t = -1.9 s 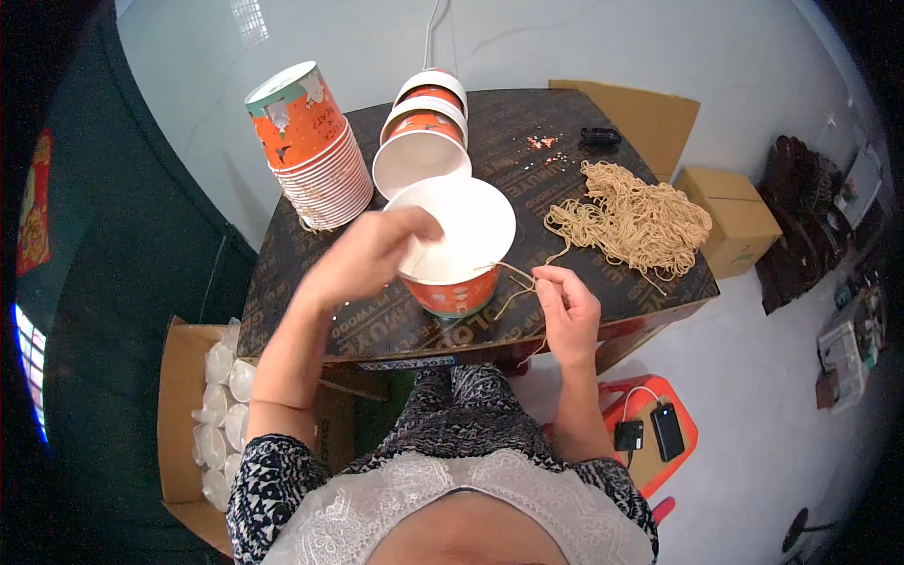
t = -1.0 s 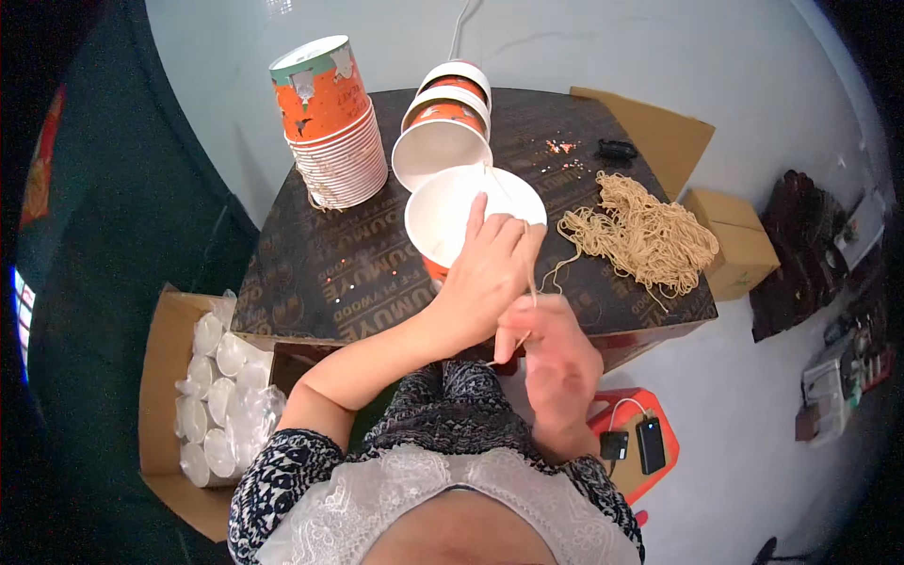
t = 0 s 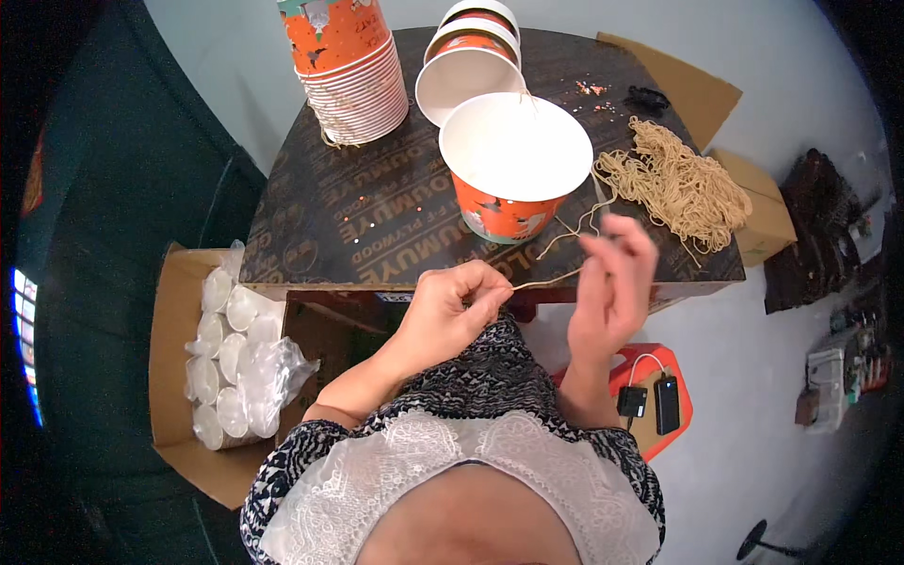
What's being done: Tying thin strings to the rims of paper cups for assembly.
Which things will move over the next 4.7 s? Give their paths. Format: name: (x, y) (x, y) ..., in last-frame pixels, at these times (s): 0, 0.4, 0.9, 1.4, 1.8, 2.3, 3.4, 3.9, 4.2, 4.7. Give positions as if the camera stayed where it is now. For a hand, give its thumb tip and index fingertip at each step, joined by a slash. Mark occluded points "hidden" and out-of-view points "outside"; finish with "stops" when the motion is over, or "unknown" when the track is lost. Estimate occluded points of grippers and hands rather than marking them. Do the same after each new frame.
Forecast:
orange paper cup: (514, 167) (514, 167) (510, 179) (511, 181) (513, 179) (501, 177) (497, 180) (500, 178) stops
thin tan string: (576, 233) (565, 228) (581, 199) (583, 193) (585, 188) (580, 193) (535, 218) (542, 213) (568, 207) (553, 158)
left hand: (505, 291)/(502, 297) (477, 255)/(477, 259) (476, 220)/(479, 203) (469, 220)/(467, 196) (472, 199)/(479, 178) (517, 211)/(512, 208) (520, 210)/(511, 214) (545, 190)/(529, 198) (541, 197)/(536, 198) (553, 198)/(545, 197)
right hand: (586, 257)/(581, 238) (520, 281)/(525, 275) (542, 256)/(548, 264) unknown

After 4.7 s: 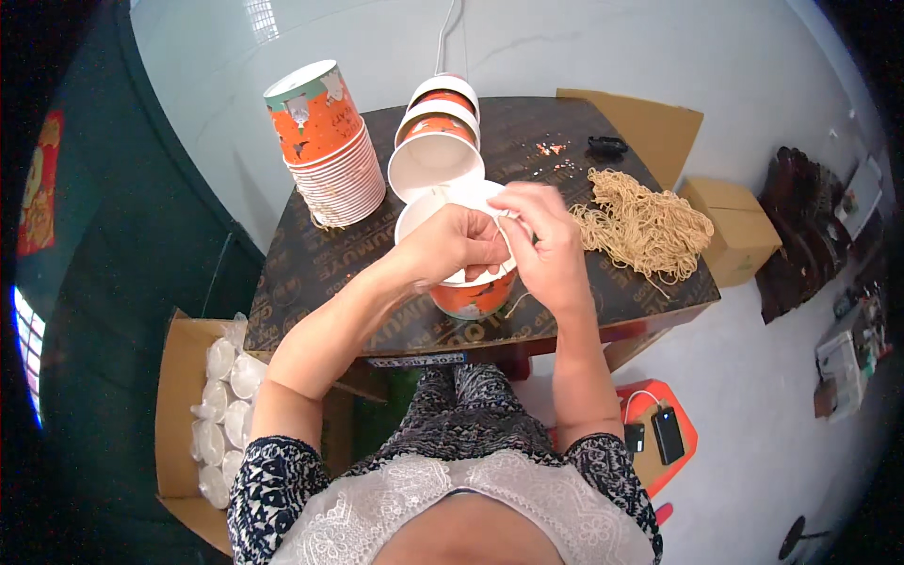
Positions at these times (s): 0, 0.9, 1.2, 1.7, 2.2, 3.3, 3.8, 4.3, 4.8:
thin tan string: (501, 226) (499, 271) (507, 254) (505, 255) (506, 268) (497, 260) (502, 271) (503, 282) (504, 280)
left hand: (507, 260)/(501, 261) (502, 262)/(494, 259) (502, 267)/(497, 261) (498, 263)/(496, 253) (491, 255)/(490, 256) (486, 258)/(482, 257) (478, 293)/(485, 288) (491, 276)/(493, 271) (491, 289)/(490, 284)
right hand: (508, 221)/(503, 208) (516, 268)/(518, 265) (514, 258)/(511, 251) (511, 262)/(505, 249) (522, 275)/(524, 272) (506, 274)/(508, 271) (510, 276)/(513, 275) (505, 287)/(508, 286) (511, 283)/(512, 287)

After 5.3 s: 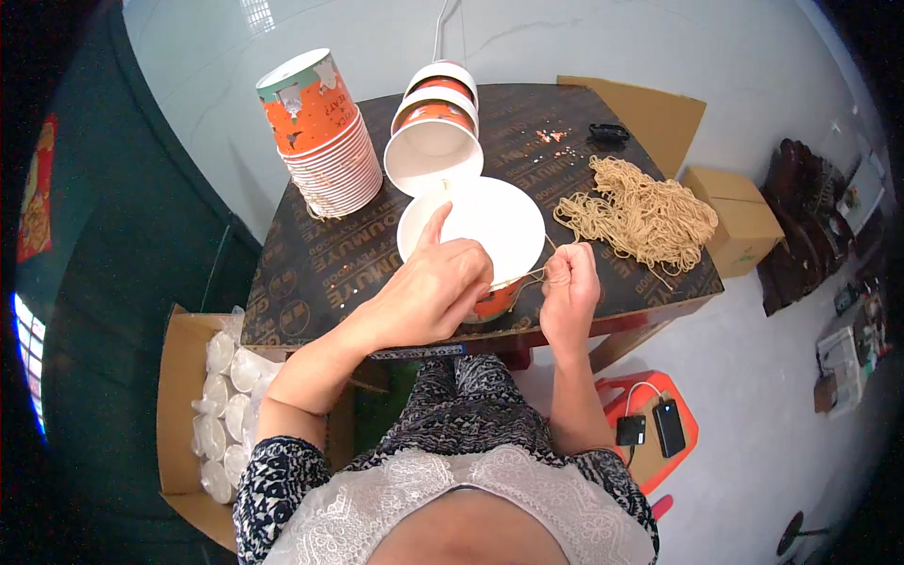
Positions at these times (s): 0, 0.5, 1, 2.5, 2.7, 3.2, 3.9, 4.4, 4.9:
orange paper cup: (472, 244) (461, 244) (394, 246) (295, 57) (302, 86) (311, 101) stops
orange paper cup: (432, 148) (432, 148) (432, 148) (432, 148) (432, 148) (432, 148) (439, 160) (455, 215) (463, 221)
thin tan string: (530, 274) (492, 238) (446, 227) hidden hidden hidden hidden hidden hidden
left hand: (475, 282)/(472, 285) (431, 272)/(406, 231) (367, 315)/(317, 262) (303, 99)/(311, 12) (328, 88)/(311, 27) (337, 73)/(313, 51) (392, 151)/(393, 139) (391, 206)/(404, 212) (380, 263)/(393, 260)
right hand: (549, 253)/(550, 262) (502, 282)/(506, 264) (441, 319)/(443, 308) (522, 270)/(516, 265) (523, 271)/(517, 266) (521, 275)/(514, 270) (529, 273)/(522, 270) (554, 271)/(551, 266) (520, 296)/(522, 293)

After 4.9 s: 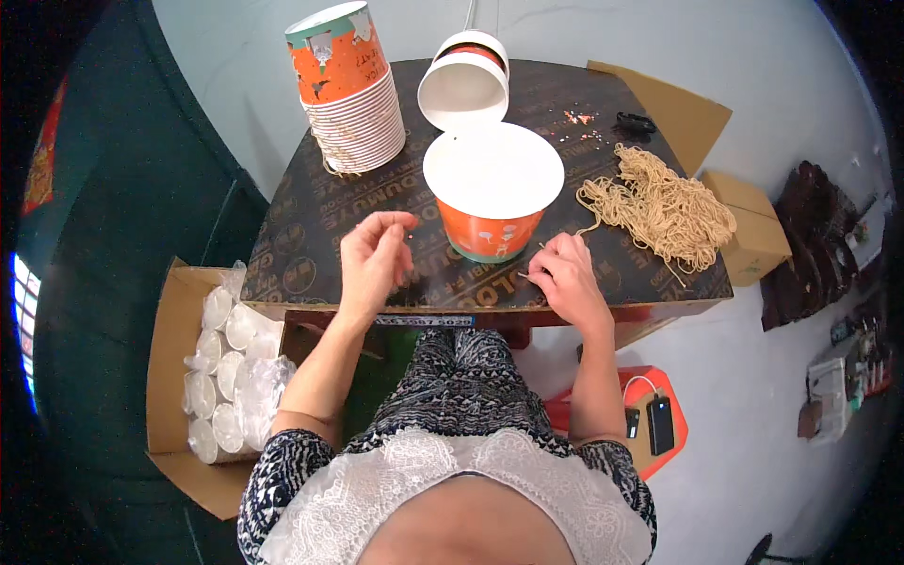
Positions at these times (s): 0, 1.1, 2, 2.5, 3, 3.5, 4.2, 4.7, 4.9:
orange paper cup: (493, 189) (493, 189) (493, 189) (494, 189) (487, 192) (487, 194) (493, 195) (486, 198) (475, 197)
thin tan string: (583, 230) (575, 238) (582, 211) (582, 205) (587, 208) (531, 215) (549, 214) (548, 186) (542, 187)
left hand: (399, 223)/(413, 221) (510, 270)/(502, 273) (498, 286)/(496, 288) (502, 172)/(514, 149) (519, 210)/(519, 211) (525, 184)/(511, 204) (536, 205)/(534, 207) (543, 208)/(532, 207) (505, 183)/(493, 182)
right hand: (536, 273)/(539, 270) (522, 272)/(529, 270) (543, 221)/(548, 229) (541, 215)/(544, 225) (534, 219)/(541, 224) (532, 235)/(536, 236) (558, 212)/(562, 213) (547, 195)/(554, 188) (558, 208)/(558, 207)

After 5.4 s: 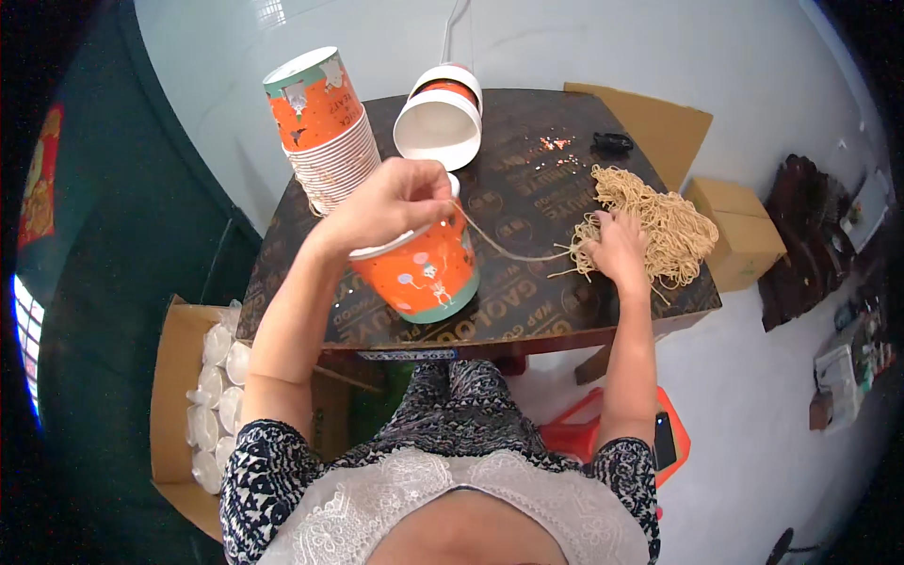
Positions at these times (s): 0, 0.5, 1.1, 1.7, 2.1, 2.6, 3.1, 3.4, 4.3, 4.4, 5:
orange paper cup: (414, 254) (438, 249) (461, 250) stops
thin tan string: (501, 250) (509, 257) (526, 241) (531, 247) (531, 249) (528, 254) (529, 251) (532, 251) (534, 239) (534, 238) (519, 250)
left hand: (452, 210)/(439, 212) (499, 261)/(494, 256) (522, 268)/(516, 272) (528, 248)/(519, 256) (526, 253)/(520, 254) (521, 262)/(522, 253) (521, 263)/(526, 252) (516, 256)/(529, 242) (516, 243)/(513, 235) (518, 243)/(517, 234) (511, 249)/(509, 242)
right hand: (590, 239)/(600, 215) (516, 266)/(518, 259) (539, 203)/(522, 186) (542, 259)/(543, 246) (533, 261)/(540, 258) (541, 260)/(541, 253) (537, 257)/(541, 247) (534, 262)/(541, 237) (535, 243)/(529, 221) (536, 240)/(530, 222) (522, 244)/(516, 249)

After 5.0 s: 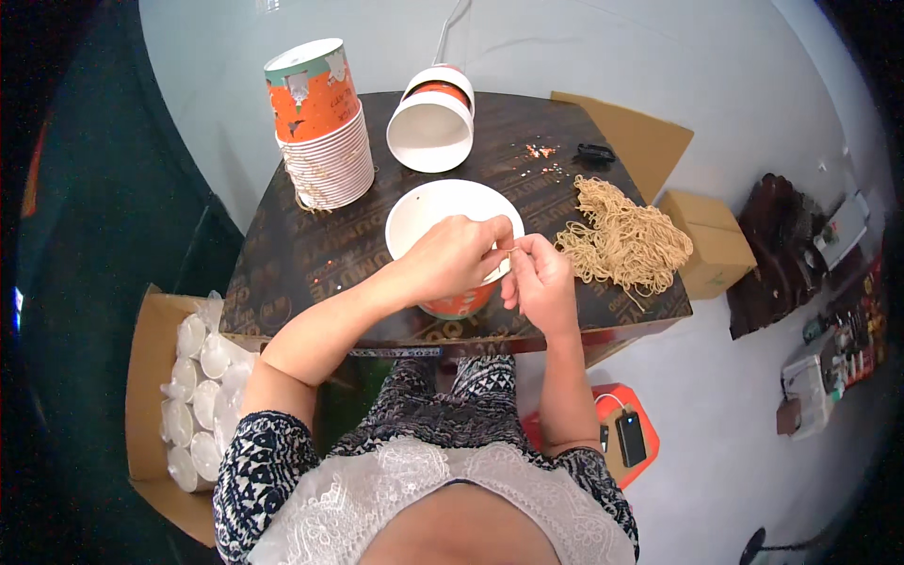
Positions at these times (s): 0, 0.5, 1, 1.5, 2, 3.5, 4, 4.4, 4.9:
thin tan string: (508, 254) (513, 261) (522, 249) (506, 266) (503, 268) (509, 265) (501, 266) stops
left hand: (502, 253)/(499, 247) (498, 254)/(494, 254) (485, 245)/(479, 248) (485, 248)/(478, 250) (487, 260)/(479, 261) (496, 268)/(493, 264) (491, 258)/(488, 253) (490, 268)/(497, 261) (488, 263)/(495, 258)
right hand: (512, 249)/(504, 254) (520, 271)/(517, 277) (542, 261)/(547, 244) (521, 285)/(505, 287) (515, 276)/(517, 272) (507, 271)/(510, 271) (510, 268)/(502, 275) (516, 265)/(507, 272) (518, 261)/(509, 263)

